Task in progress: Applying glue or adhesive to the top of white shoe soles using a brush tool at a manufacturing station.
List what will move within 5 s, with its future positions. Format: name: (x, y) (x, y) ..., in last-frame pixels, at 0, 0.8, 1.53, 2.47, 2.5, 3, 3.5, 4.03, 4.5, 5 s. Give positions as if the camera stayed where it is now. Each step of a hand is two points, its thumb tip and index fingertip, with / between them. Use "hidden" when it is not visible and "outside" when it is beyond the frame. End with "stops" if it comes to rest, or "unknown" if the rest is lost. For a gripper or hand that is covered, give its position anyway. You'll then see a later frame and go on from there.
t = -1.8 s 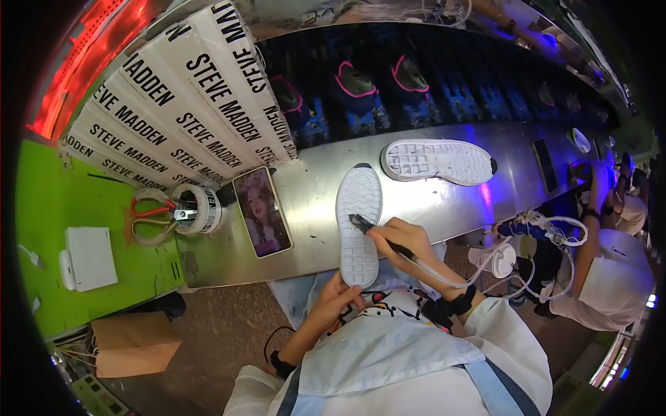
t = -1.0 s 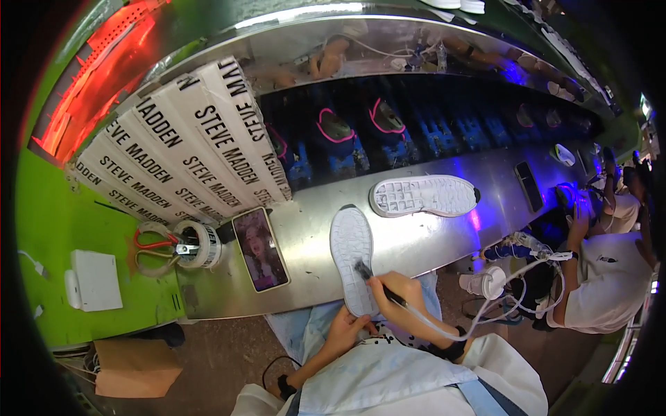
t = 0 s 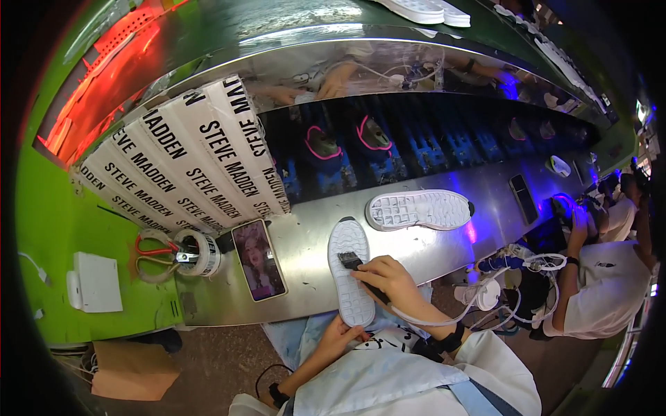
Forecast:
black glue brush with tube: (367, 280) (373, 250) (384, 287) (394, 311) (394, 308) (433, 240) (396, 285) (399, 292) (407, 283) (421, 262)
white shoe sole: (351, 272) (337, 252) (363, 231) (393, 273) (393, 274) (373, 222) (356, 203) (416, 219) (420, 248) (385, 253)
left hand: (360, 328)/(361, 315) (312, 250)/(337, 239) (333, 237)/(361, 228) (396, 247)/(398, 259) (398, 254)/(398, 265) (330, 222)/(377, 197) (323, 203)/(364, 185) (381, 210)/(417, 215) (420, 241)/(420, 230) (391, 236)/(392, 238)
right hand: (366, 287)/(359, 274) (369, 256)/(365, 241) (388, 284)/(389, 270) (394, 312)/(384, 306) (398, 313)/(389, 308) (416, 249)/(417, 227) (377, 299)/(370, 286) (403, 298)/(398, 293) (411, 288)/(404, 287) (423, 259)/(415, 267)

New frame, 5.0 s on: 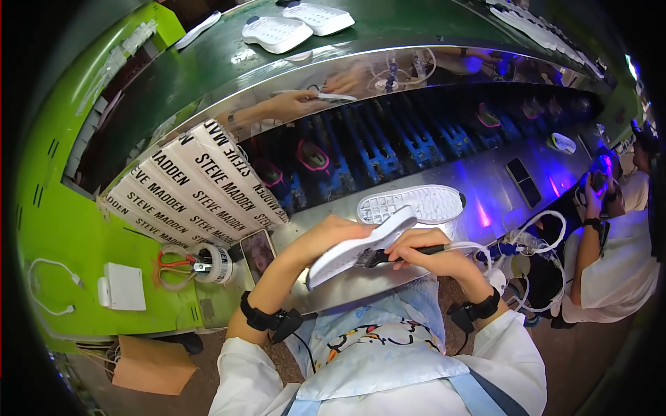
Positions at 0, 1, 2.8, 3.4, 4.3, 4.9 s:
black glue brush with tube: (401, 254) (419, 231) (387, 299) (349, 281) (371, 288) (405, 279)
white shoe sole: (361, 248) (121, 130) stops
white shoe sole: (277, 33) (272, 31) (357, 271) (343, 221) (378, 223) (370, 248)
left hand: (368, 232)/(375, 234) (248, 33)/(257, 42) (375, 254)/(379, 264) (333, 235)/(352, 210) (345, 217)/(386, 224) (377, 228)/(382, 239)
right hand: (402, 251)/(396, 259) (444, 232)/(422, 232) (388, 296)/(375, 291) (355, 280)/(345, 267) (373, 292)/(367, 289) (400, 281)/(394, 280)

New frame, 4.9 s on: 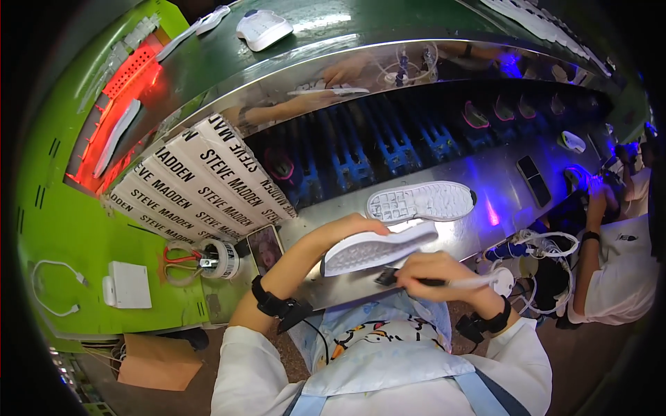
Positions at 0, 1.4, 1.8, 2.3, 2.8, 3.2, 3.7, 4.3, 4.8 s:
black glue brush with tube: (414, 280) (439, 246) (414, 246) (395, 249) (389, 247) (325, 276) (289, 296) (310, 290) (307, 253)
white shoe sole: (379, 248) (181, 108) (121, 169) stops
white shoe sole: (265, 29) (265, 29) (265, 29) (265, 29) (248, 182) (328, 239) (297, 218) (333, 265) (319, 237)
left hand: (386, 227)/(391, 237) (157, 137)/(185, 109) (191, 86)/(187, 71) (191, 72)/(184, 79) (221, 209)/(249, 189) (303, 252)/(326, 241) (270, 230)/(298, 219) (324, 252)/(335, 260) (289, 236)/(318, 221)
right hand: (409, 282)/(403, 281) (461, 247)/(444, 248) (424, 243)/(410, 238) (393, 251)/(388, 241) (382, 256)/(379, 238) (324, 283)/(317, 272) (296, 299)/(282, 291) (316, 295)/(304, 291) (305, 255)/(298, 245)

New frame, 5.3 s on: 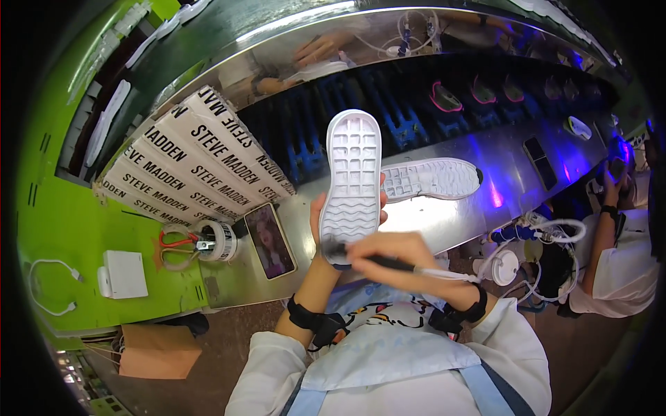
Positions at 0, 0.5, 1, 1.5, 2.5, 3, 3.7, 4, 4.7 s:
black glue brush with tube: (373, 258) (379, 276) (402, 263) (427, 242) (431, 240) (442, 222) (449, 220) (429, 220) (423, 212)
white shoe sole: (351, 187) (396, 216) (387, 234) (366, 241) (81, 150) (87, 136) (84, 124) stops
left hand: (319, 192)/(369, 170) (358, 206)/(395, 211) (394, 214)/(401, 219) (371, 219)/(379, 223) (111, 151)/(117, 117) (112, 140)/(80, 153) (213, 22)/outside outside outside
right hand: (360, 265)/(353, 255) (378, 285)/(373, 279) (402, 273)/(397, 270) (428, 238)/(420, 247) (490, 239)/(447, 241) (466, 203)/(448, 218) (449, 212)/(436, 203) (422, 219)/(416, 211) (413, 219)/(414, 206)

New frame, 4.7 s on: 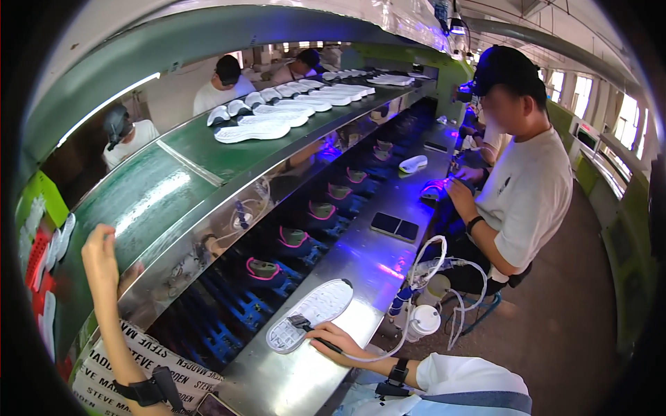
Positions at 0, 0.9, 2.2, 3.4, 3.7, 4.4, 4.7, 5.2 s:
left hand: (109, 232)/(108, 222) (99, 244)/(100, 232) (107, 251)/(108, 242) (111, 246)/(109, 237) (116, 246)/(116, 228) (97, 249)/(99, 237) (103, 242)/(107, 236) (104, 239)/(105, 229)
right hand: (315, 345)/(308, 337) (315, 345)/(307, 338) (325, 344)/(312, 334) (330, 339)/(315, 332) (333, 339)/(318, 333) (320, 348)/(308, 340) (323, 346)/(311, 338) (327, 344)/(315, 334)

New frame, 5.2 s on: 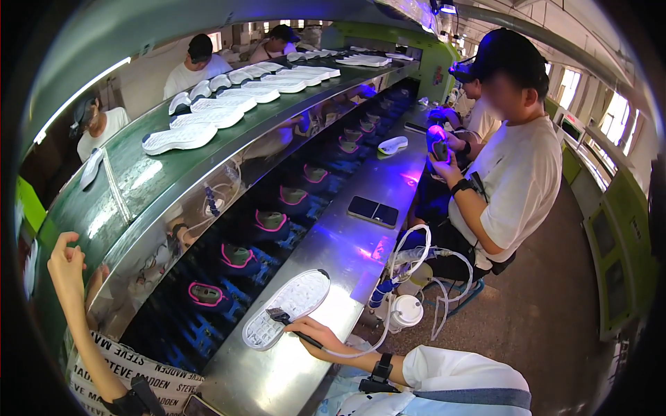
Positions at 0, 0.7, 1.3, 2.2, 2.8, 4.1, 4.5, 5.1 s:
black glue brush with tube: (299, 331) (301, 328) (305, 323) (308, 320) (311, 317) (314, 316) (314, 314) (318, 311)
left hand: (74, 249)/(74, 238) (75, 250)/(77, 242) (80, 232)/(82, 234) (80, 233)/(83, 225) (90, 221)/(93, 213) (82, 228)/(85, 220) (85, 227)/(88, 215) (100, 208)/(103, 202)
right hand: (301, 338)/(287, 328) (304, 336)/(290, 327) (305, 330)/(293, 322) (309, 326)/(297, 319) (312, 325)/(300, 315) (317, 323)/(303, 314) (317, 321)/(304, 312) (321, 315)/(308, 308)

